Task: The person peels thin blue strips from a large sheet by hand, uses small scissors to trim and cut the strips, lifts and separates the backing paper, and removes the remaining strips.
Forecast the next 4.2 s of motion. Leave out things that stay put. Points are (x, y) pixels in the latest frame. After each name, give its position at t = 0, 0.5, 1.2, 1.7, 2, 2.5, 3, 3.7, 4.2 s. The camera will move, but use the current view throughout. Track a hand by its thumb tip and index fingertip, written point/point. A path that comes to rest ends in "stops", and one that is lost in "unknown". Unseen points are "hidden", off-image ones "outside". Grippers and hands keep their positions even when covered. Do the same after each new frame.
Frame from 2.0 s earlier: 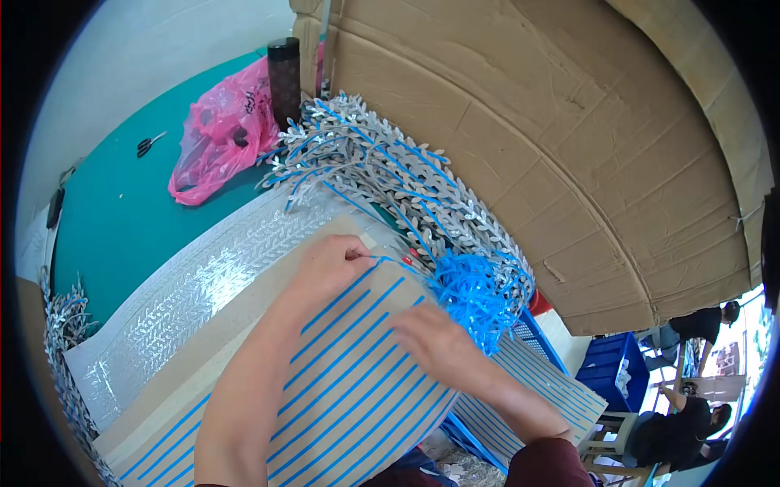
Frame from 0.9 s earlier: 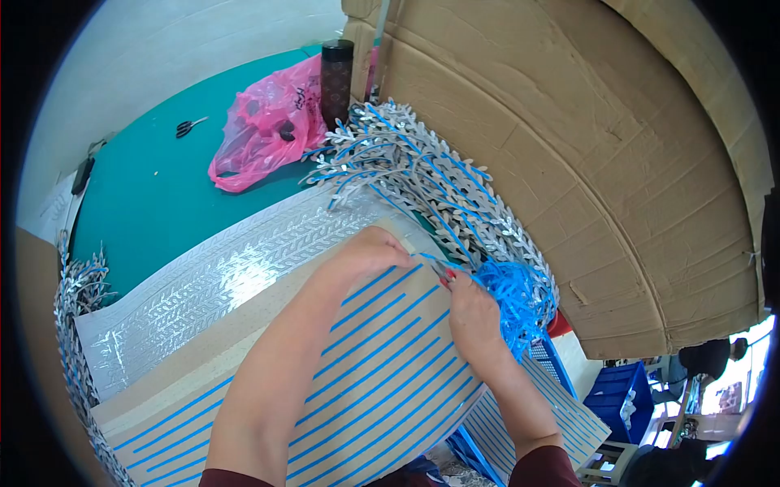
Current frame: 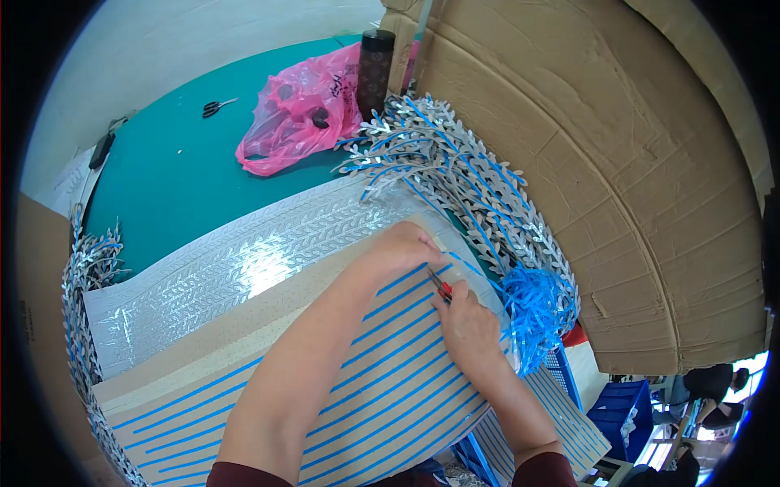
small red-handled snips: (442, 287) (443, 287) (433, 285) (430, 284) (430, 284) (431, 285) (465, 267) (467, 280) (467, 280)
tangled bundle of thin blue strip: (536, 310) (536, 310) (532, 309) (532, 310) (533, 309) (534, 310) (532, 311) (542, 368) (506, 449)
left hand: (444, 262)/(435, 258) (441, 261)/(432, 258) (437, 260)/(431, 254) (438, 260)/(431, 253) (438, 258)/(430, 252) (438, 256)/(430, 252) (439, 256)/(430, 252) (433, 486)/(425, 484) outside
right hand: (436, 302)/(457, 298) (443, 298)/(455, 287) (431, 295)/(447, 281) (426, 295)/(444, 284) (425, 295)/(442, 284) (426, 294)/(442, 285) (461, 279)/(473, 261) (504, 441)/(515, 400) (516, 456)/(519, 434)

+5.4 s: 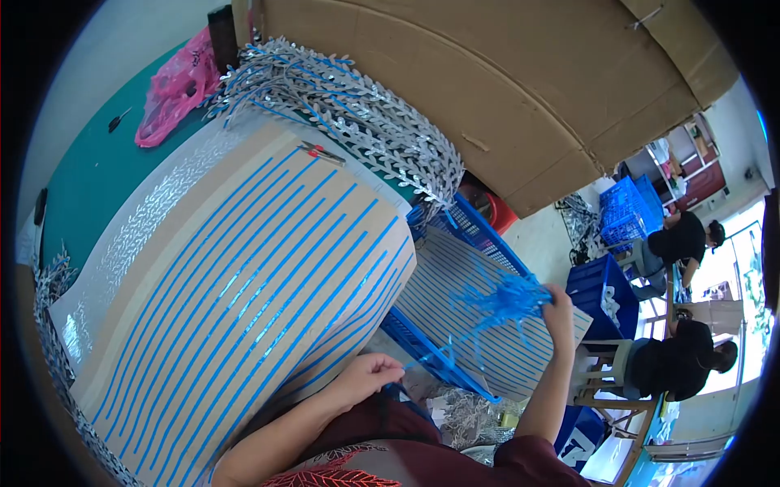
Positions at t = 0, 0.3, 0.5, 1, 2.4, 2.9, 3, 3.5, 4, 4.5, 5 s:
small red-handled snips: (318, 152) (318, 152) (318, 152) (318, 152) (318, 152) (318, 152) (318, 152) (348, 249) (390, 362) (382, 380) (373, 375)
tangled bundle of thin blue strip: (508, 302) (445, 300) (410, 301) (410, 302) (381, 323) stops
left hand: (401, 373)/(402, 371) (389, 361)/(395, 364) (387, 358)/(393, 362) (374, 377)/(372, 375) (334, 389)/(344, 394) (346, 397)/(353, 399) (346, 395)/(353, 398) (334, 393)/(344, 396) (333, 390)/(343, 393) (338, 393)/(347, 397) (346, 393)/(354, 396)
right hand: (544, 303)/(540, 288) (479, 303)/(477, 286) (412, 322)/(406, 314) (397, 343)/(389, 337) (370, 373)/(369, 364) (368, 210)/(368, 204) (332, 173)/(333, 167) (326, 143)/(332, 134) (393, 371)/(391, 374) (381, 387)/(378, 379) (378, 381)/(377, 380)

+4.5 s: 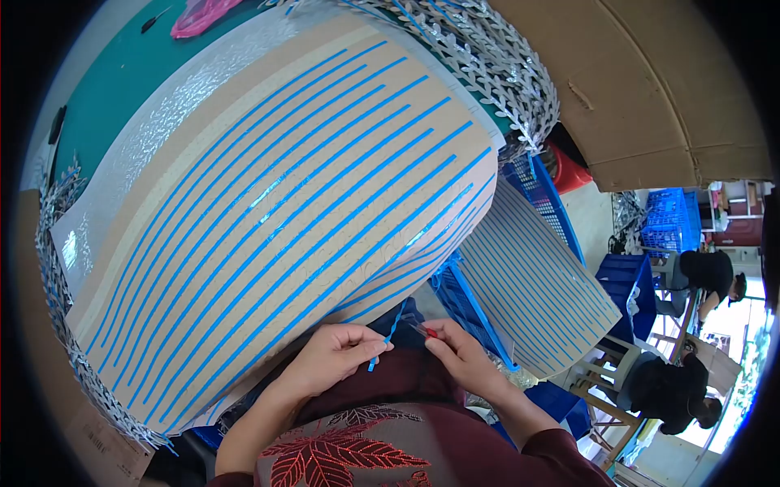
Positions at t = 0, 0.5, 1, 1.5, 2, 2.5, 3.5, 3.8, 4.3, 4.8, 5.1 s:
small red-handled snips: (429, 332) (419, 324) (472, 302) (495, 255) (431, 336) (428, 331) (421, 322) (422, 318) (400, 338) (445, 292) (424, 312)
tangled bundle of thin blue strip: (445, 268) (446, 269) (456, 271) (471, 258) (451, 273) (446, 277) (448, 272) (447, 273) (445, 275) (454, 260) (453, 266)
left hand: (383, 344)/(389, 348) (392, 346)/(399, 348) (426, 316)/(431, 320) (404, 313)/(415, 321) (389, 344)/(400, 353) (354, 356)/(354, 331) (358, 344)/(353, 340) (355, 347)/(350, 342) (351, 350)/(347, 348) (347, 353)/(339, 349) (355, 353)/(348, 348)
right hand: (428, 341)/(423, 329) (423, 331)/(421, 329) (453, 302)/(461, 294) (485, 264)/(489, 250) (399, 336)/(395, 329) (400, 342)/(399, 338) (388, 315)/(375, 302) (385, 314)/(377, 297) (367, 343)/(361, 330) (410, 292)/(408, 287) (397, 317)/(391, 305)

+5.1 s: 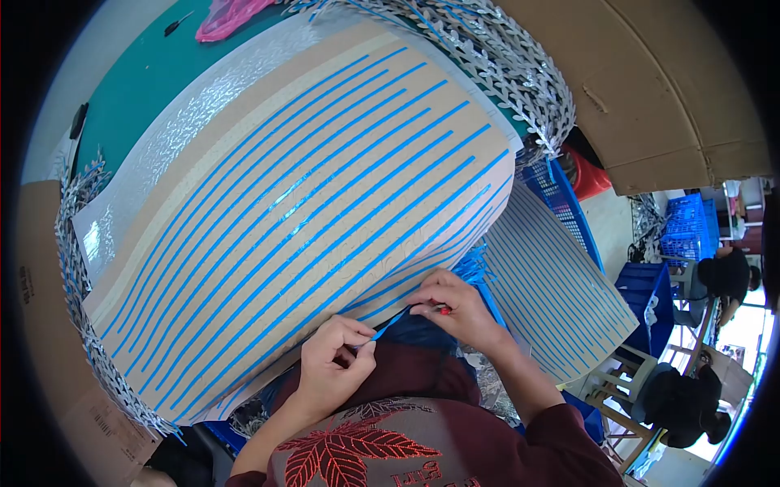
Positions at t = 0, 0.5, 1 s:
small red-handled snips: (442, 309) (410, 338) (415, 327)
left hand: (373, 346)/(366, 341) (367, 350)/(367, 339) (326, 343)/(317, 322)
right hand: (416, 314)/(410, 301) (392, 331)/(390, 319) (387, 339)/(386, 327)

